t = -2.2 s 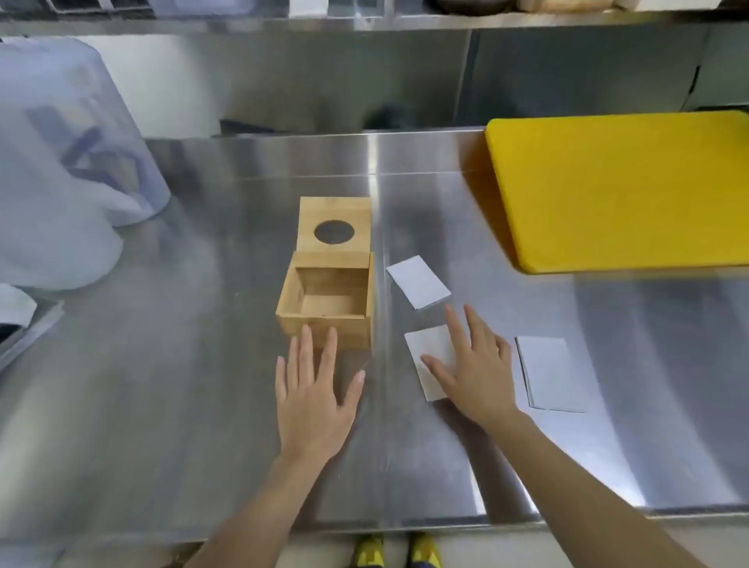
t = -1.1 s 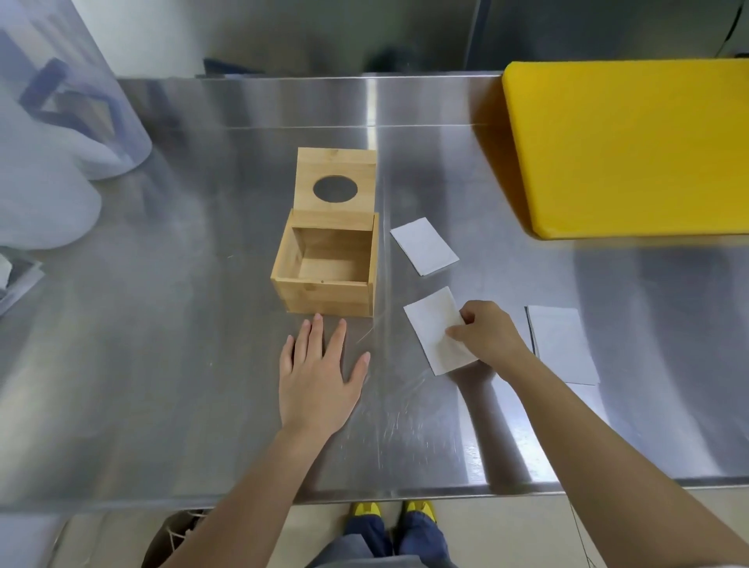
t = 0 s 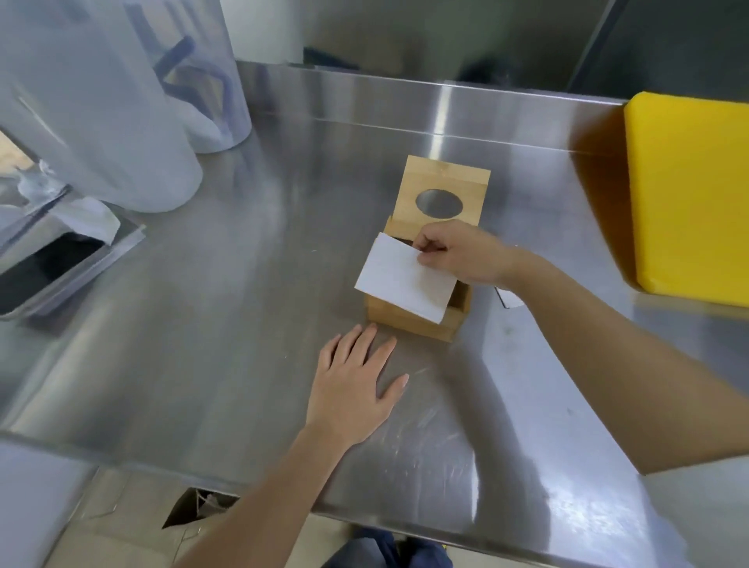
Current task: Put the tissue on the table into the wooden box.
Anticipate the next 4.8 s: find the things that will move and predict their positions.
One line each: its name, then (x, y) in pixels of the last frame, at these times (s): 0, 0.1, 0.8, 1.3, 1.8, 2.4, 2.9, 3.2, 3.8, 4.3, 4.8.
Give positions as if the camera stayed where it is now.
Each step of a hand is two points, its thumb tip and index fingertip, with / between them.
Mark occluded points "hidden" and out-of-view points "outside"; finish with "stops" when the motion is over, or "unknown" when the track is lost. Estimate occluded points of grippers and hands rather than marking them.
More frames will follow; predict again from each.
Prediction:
white folded tissue: (671, 402) (671, 402) (671, 402) (671, 402) (654, 415) (638, 413) (509, 306) (415, 282) (394, 281) (412, 285) (412, 285)
white folded tissue: (509, 297) (509, 297) (509, 297) (509, 297) (509, 297) (509, 297) (509, 297) (509, 297) (509, 297) (509, 297) (508, 275)
right hand: (417, 255)/(415, 262) (414, 260)/(415, 268) (411, 270)/(410, 272) (561, 278)/(558, 268) (647, 407)/(687, 421) (648, 410)/(652, 408) (529, 293)/(529, 293) (422, 262)/(422, 261) (414, 275)/(413, 282) (488, 226)/(480, 229) (524, 272)/(547, 270)

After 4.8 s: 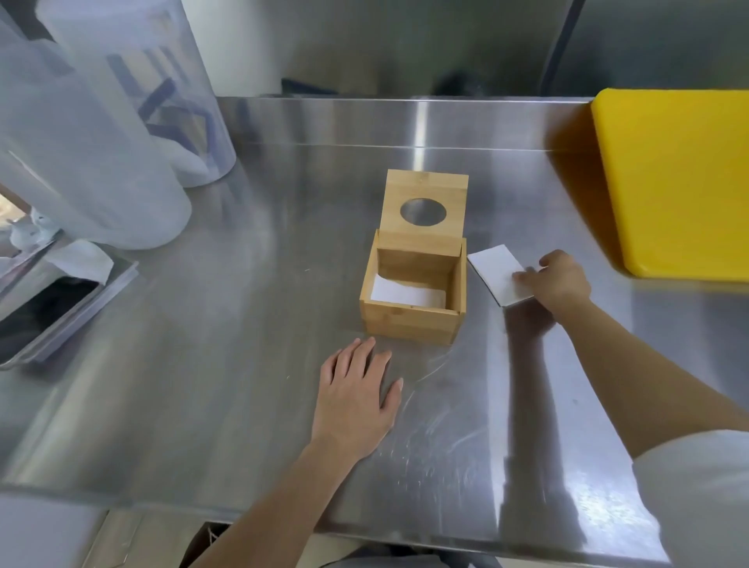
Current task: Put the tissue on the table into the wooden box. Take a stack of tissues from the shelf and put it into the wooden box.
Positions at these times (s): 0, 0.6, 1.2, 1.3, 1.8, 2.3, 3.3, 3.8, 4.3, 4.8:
white folded tissue: (501, 275) (501, 268) (432, 253) (412, 277) (399, 293) (397, 290) hidden hidden hidden hidden
left hand: (393, 380)/(382, 357) (394, 379)/(381, 358) (394, 380)/(382, 357) (394, 380)/(382, 357) (395, 380)/(383, 358) (397, 381)/(385, 360) outside outside outside outside
right hand: (516, 271)/(539, 267) (521, 272)/(520, 271) (451, 255)/(453, 248) (428, 274)/(428, 267) (412, 279)/(423, 286) (409, 270)/(414, 269) outside outside outside outside

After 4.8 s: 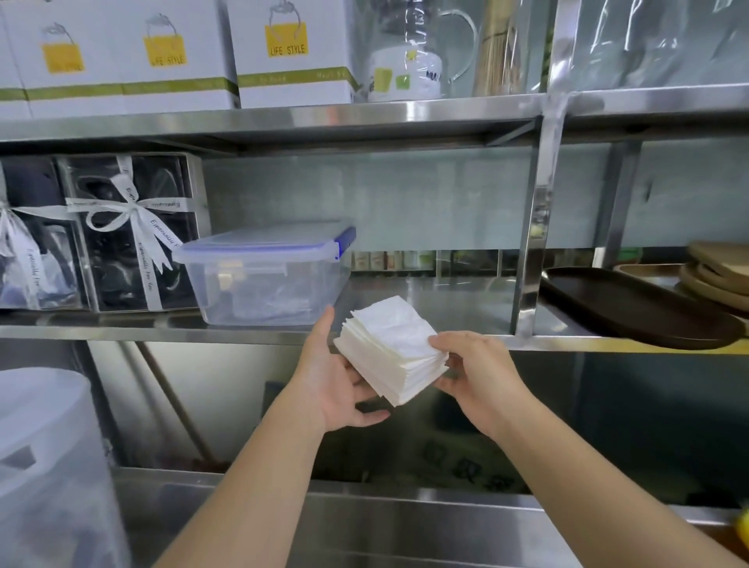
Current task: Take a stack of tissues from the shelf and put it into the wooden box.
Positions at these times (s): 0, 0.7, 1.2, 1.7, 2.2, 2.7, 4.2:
stack of white tissues: (391, 349) (433, 511) outside hidden hidden hidden hidden
left hand: (335, 307)/(382, 346) (425, 507)/(395, 492) unknown
right hand: (428, 344)/(426, 340) (500, 476)/(476, 486) outside unknown

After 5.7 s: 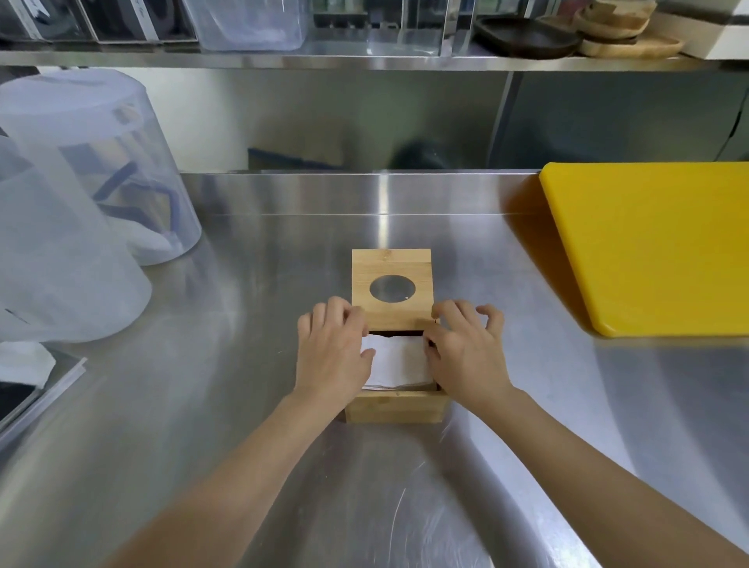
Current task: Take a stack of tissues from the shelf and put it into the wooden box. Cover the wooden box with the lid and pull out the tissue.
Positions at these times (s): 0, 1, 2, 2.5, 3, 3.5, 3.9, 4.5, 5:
wooden box lid with oval hole: (392, 288) (392, 288) (392, 288) (394, 285) (398, 299) (400, 329) (397, 354) stops
left hand: (369, 345)/(361, 333) (367, 374)/(367, 361) (357, 311)/(358, 300) (357, 324)/(361, 306) (343, 306)/(356, 307) (357, 331)/(369, 327) (361, 364)/(362, 315) (413, 359)/(378, 302) (422, 384)/(379, 307)
right hand: (444, 351)/(438, 350) (427, 361)/(424, 358) (434, 311)/(435, 292) (431, 326)/(422, 304) (443, 316)/(427, 303) (437, 329)/(426, 334) (441, 365)/(413, 339) (431, 352)/(416, 334) (417, 329)/(410, 323)

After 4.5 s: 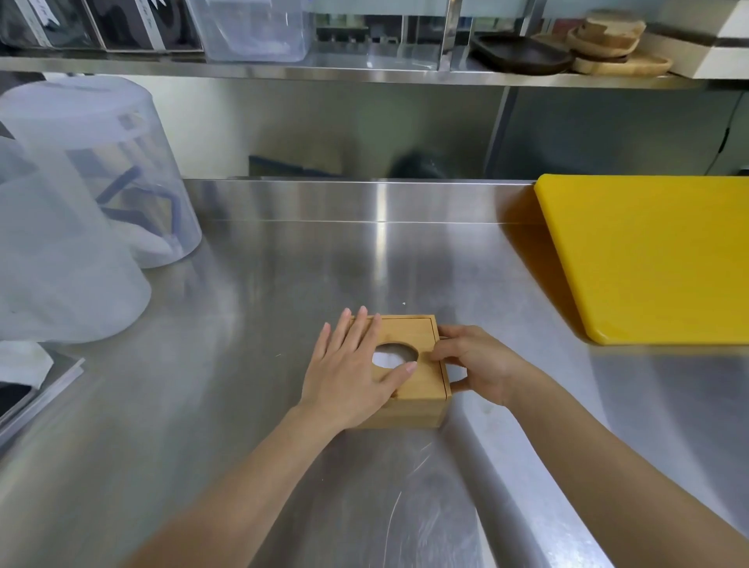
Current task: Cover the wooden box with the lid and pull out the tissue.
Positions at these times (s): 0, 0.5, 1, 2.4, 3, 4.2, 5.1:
left hand: (410, 363)/(376, 306) (418, 387)/(377, 312) (417, 386)/(381, 315) (418, 382)/(382, 313) (417, 384)/(385, 319) (382, 354)/(384, 356) (385, 352)/(378, 350)
right hand: (428, 356)/(413, 339) (414, 333)/(407, 327) (404, 369)/(373, 347) (387, 348)/(377, 337) (401, 356)/(402, 370) (397, 363)/(395, 360) (398, 360)/(406, 355)

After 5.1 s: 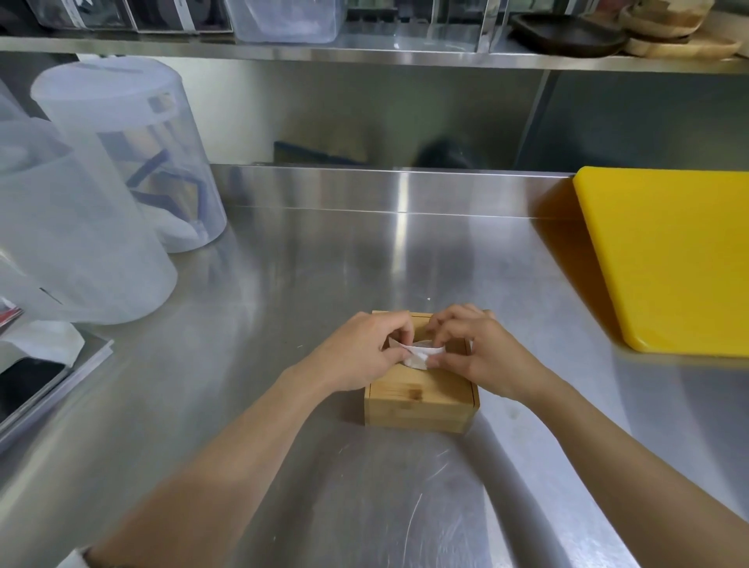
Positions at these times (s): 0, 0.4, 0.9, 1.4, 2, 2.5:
left hand: (410, 350)/(404, 349) (403, 348)/(404, 348) (412, 332)/(410, 343) (411, 345)/(398, 347) (398, 336)/(394, 331) (400, 344)/(389, 346)
right hand: (424, 359)/(432, 354) (420, 355)/(423, 351) (436, 370)/(444, 362) (438, 349)/(435, 351) (443, 341)/(450, 345) (445, 338)/(451, 344)

